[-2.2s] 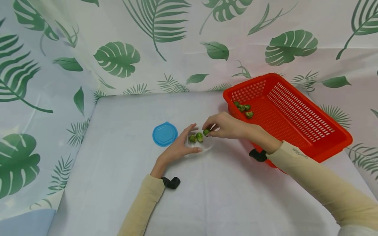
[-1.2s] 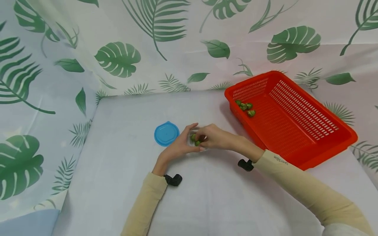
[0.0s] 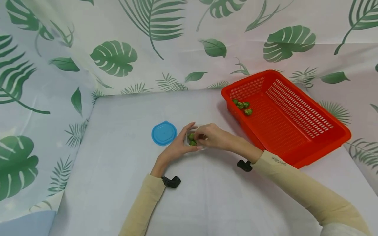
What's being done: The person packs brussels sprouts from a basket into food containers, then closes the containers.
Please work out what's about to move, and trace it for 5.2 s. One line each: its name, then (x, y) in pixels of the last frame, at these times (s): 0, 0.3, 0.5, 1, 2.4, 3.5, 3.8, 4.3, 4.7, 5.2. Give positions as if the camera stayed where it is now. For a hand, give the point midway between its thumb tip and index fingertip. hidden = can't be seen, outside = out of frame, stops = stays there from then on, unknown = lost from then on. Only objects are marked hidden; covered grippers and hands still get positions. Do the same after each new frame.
right hand: (203, 141) (205, 139) (209, 137) (220, 125) (245, 109) (253, 109) (254, 111) (253, 113) (253, 112) (255, 110)

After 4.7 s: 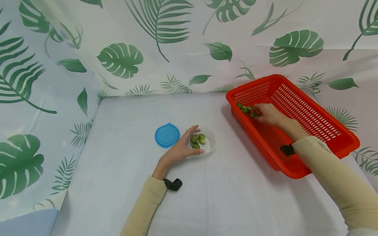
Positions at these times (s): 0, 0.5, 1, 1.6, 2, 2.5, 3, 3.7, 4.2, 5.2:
green brussels sprout: (253, 115) (255, 113) (255, 113) (255, 110) (254, 109) (253, 109) (252, 108) (244, 108) (234, 112) (219, 121)
right hand: (258, 116) (260, 114) (259, 115) (260, 112) (260, 111) (258, 111) (257, 109) (248, 109) (240, 113) (224, 122)

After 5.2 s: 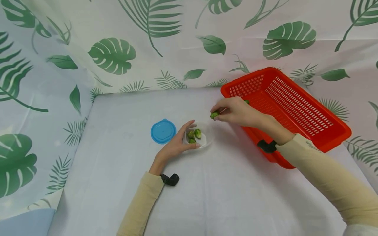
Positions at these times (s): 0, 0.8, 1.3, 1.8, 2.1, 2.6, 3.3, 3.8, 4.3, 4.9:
green brussels sprout: (214, 115) (204, 126) (199, 134) (196, 138) stops
right hand: (219, 117) (210, 127) (206, 134) (203, 138) (202, 139) (202, 139) (202, 140) (206, 138) (215, 127) (230, 106)

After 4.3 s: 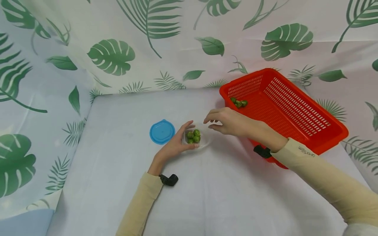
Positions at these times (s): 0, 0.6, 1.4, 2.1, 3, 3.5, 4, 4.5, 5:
right hand: (213, 127) (228, 107) (247, 103) (245, 103) (242, 103) (247, 101) (247, 99) stops

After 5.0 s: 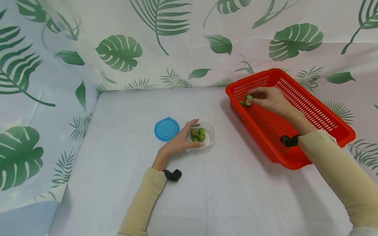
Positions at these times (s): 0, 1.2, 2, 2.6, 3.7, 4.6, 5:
green brussels sprout: (249, 100) (233, 107) (215, 122) (208, 133) (201, 139) hidden hidden
right hand: (254, 97) (238, 108) (222, 123) (214, 133) (206, 142) stops

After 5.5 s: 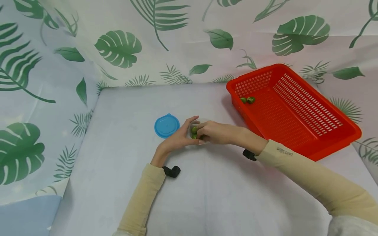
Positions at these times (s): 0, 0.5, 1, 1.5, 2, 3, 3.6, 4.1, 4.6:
right hand: (206, 142) (210, 139) (217, 127) (230, 110) (241, 100) (253, 97) (257, 100) stops

